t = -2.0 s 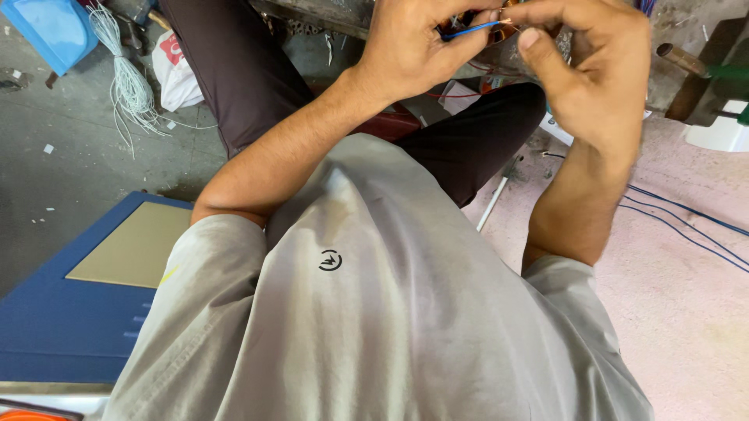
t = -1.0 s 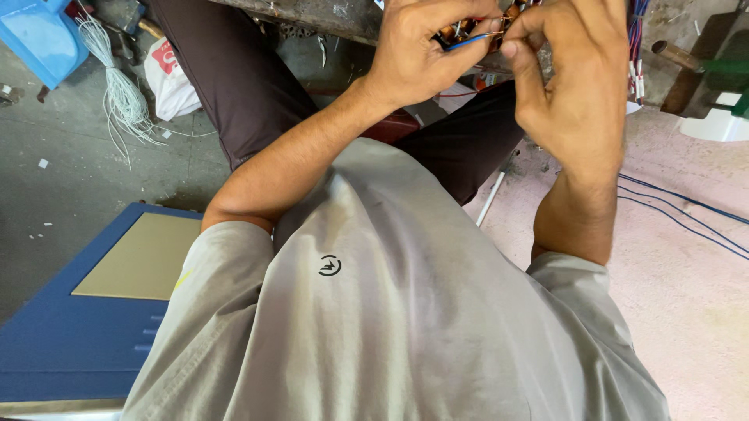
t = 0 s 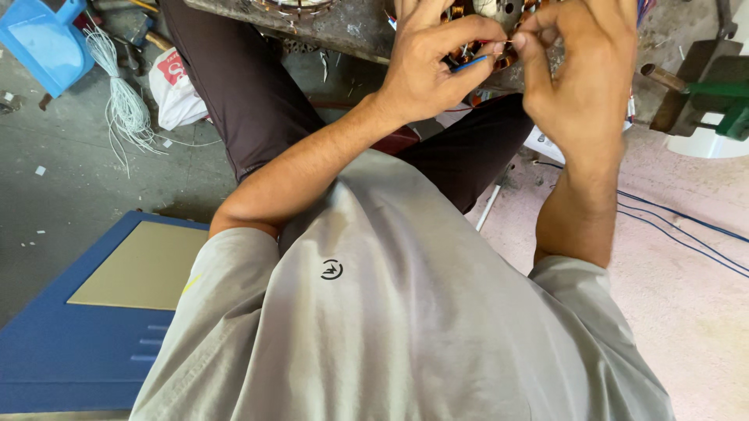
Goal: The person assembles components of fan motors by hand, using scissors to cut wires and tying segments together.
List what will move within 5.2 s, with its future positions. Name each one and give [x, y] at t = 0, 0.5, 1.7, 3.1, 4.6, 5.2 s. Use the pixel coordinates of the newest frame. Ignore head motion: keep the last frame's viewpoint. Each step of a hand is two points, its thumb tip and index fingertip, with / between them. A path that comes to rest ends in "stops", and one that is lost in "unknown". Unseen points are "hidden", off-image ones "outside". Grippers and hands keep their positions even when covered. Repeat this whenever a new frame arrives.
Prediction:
scissors with blue handles: hidden hidden [548, 88] [548, 88] [582, 72] [539, 185]
small copper-wound fan stator with lead wires: [494, 16] [486, 17] [490, 16] [497, 15] [518, 14] [527, 34]
left hand: [494, 51]/[494, 34] [495, 53]/[494, 36] [489, 53]/[493, 34] [496, 60]/[498, 39] [509, 61]/[507, 50] [506, 49]/[509, 41]
right hand: [533, 53]/[533, 44] [530, 47]/[530, 37] [527, 65]/[527, 60] [527, 64]/[530, 61] [569, 123]/[592, 103] [569, 236]/[512, 219]

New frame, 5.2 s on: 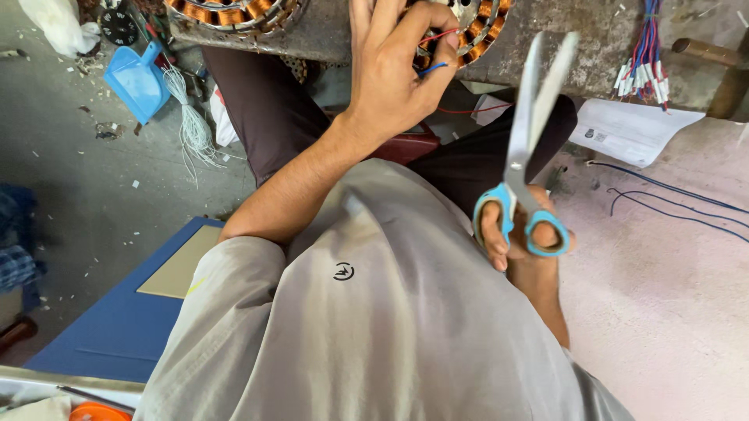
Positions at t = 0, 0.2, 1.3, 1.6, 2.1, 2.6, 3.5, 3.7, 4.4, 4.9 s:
scissors with blue handles: [517, 175] [485, 174] [548, 135] [557, 75] [522, 139] stops
small copper-wound fan stator with lead wires: [465, 20] [464, 29] [464, 26] [464, 17] [462, 3] outside outside outside [463, 1] [465, 3]
left hand: [450, 38]/[445, 29] [450, 39]/[450, 33] [457, 42]/[445, 33] [452, 46]/[443, 37] [457, 51]/[452, 33] [457, 60]/[454, 40] [461, 57]/[458, 41] [462, 57]/[459, 41] [462, 56]/[458, 42] [461, 63]/[459, 46]
right hand: [556, 230]/[496, 214] [536, 217]/[476, 222] [531, 182]/[524, 165] [558, 113]/[574, 90] [498, 45]/[480, 35] [475, 55]/[458, 47] [480, 47]/[489, 34] [479, 44]/[485, 31] [485, 48]/[497, 41] [482, 50]/[478, 42]

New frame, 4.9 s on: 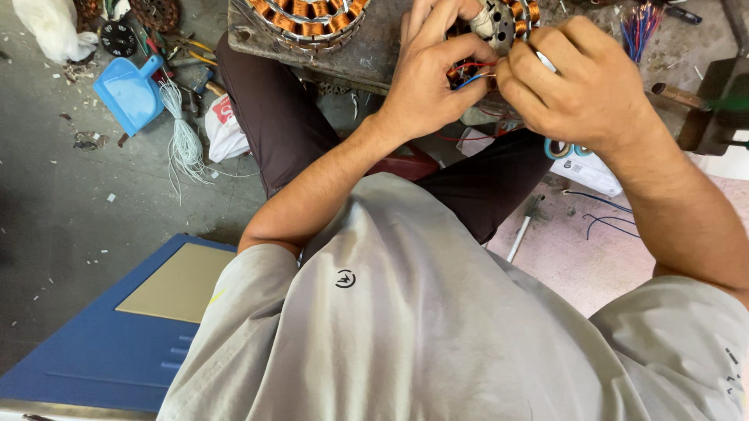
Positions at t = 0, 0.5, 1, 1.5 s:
small copper-wound fan stator with lead wires: [491, 26] [496, 24] [507, 30] [506, 37]
left hand: [483, 79]/[484, 64] [490, 74]/[493, 52] [472, 98]/[440, 12] [484, 112]/[463, 51]
right hand: [512, 67]/[511, 59] [512, 66]/[526, 56] [462, 110]/[592, 11] [498, 105]/outside

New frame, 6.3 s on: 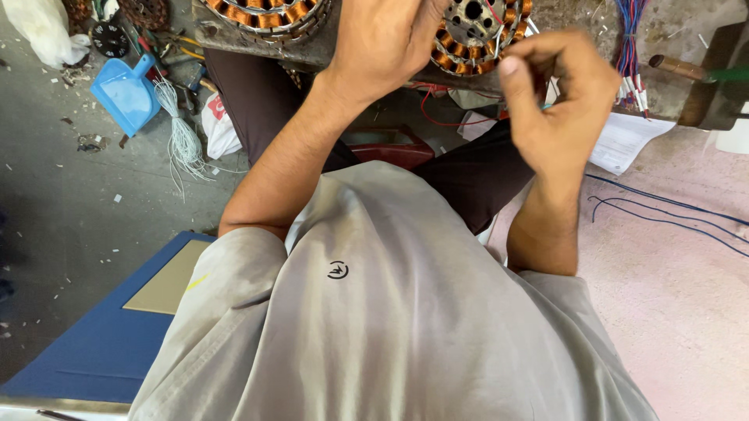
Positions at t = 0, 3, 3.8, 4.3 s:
small copper-wound fan stator with lead wires: hidden [478, 24] [489, 27] [491, 33]
right hand: [506, 57]/[516, 56] outside [524, 68]/[523, 55] [518, 63]/[517, 51]

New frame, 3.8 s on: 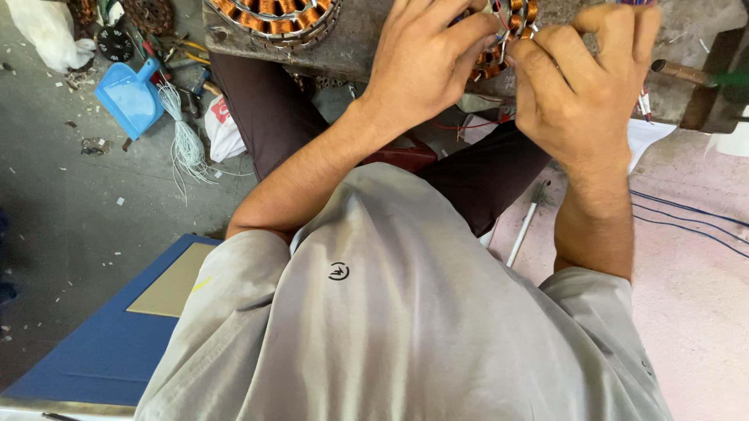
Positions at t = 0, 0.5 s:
left hand: [487, 39]/[493, 22] [495, 61]/[496, 45]

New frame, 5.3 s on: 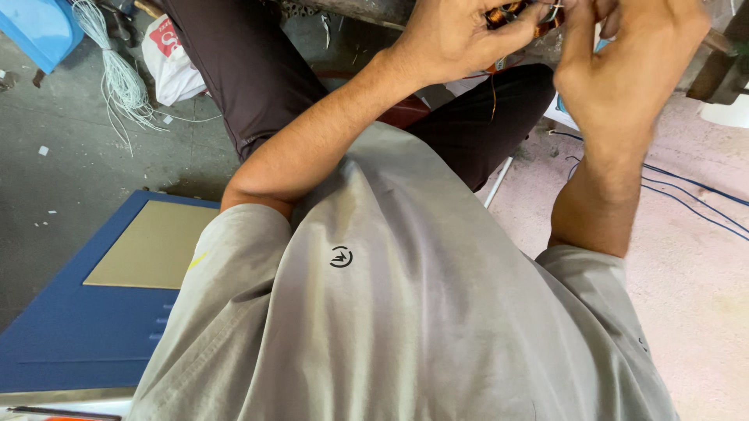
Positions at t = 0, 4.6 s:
right hand: [579, 12]/[590, 16] [588, 20]/[596, 31]

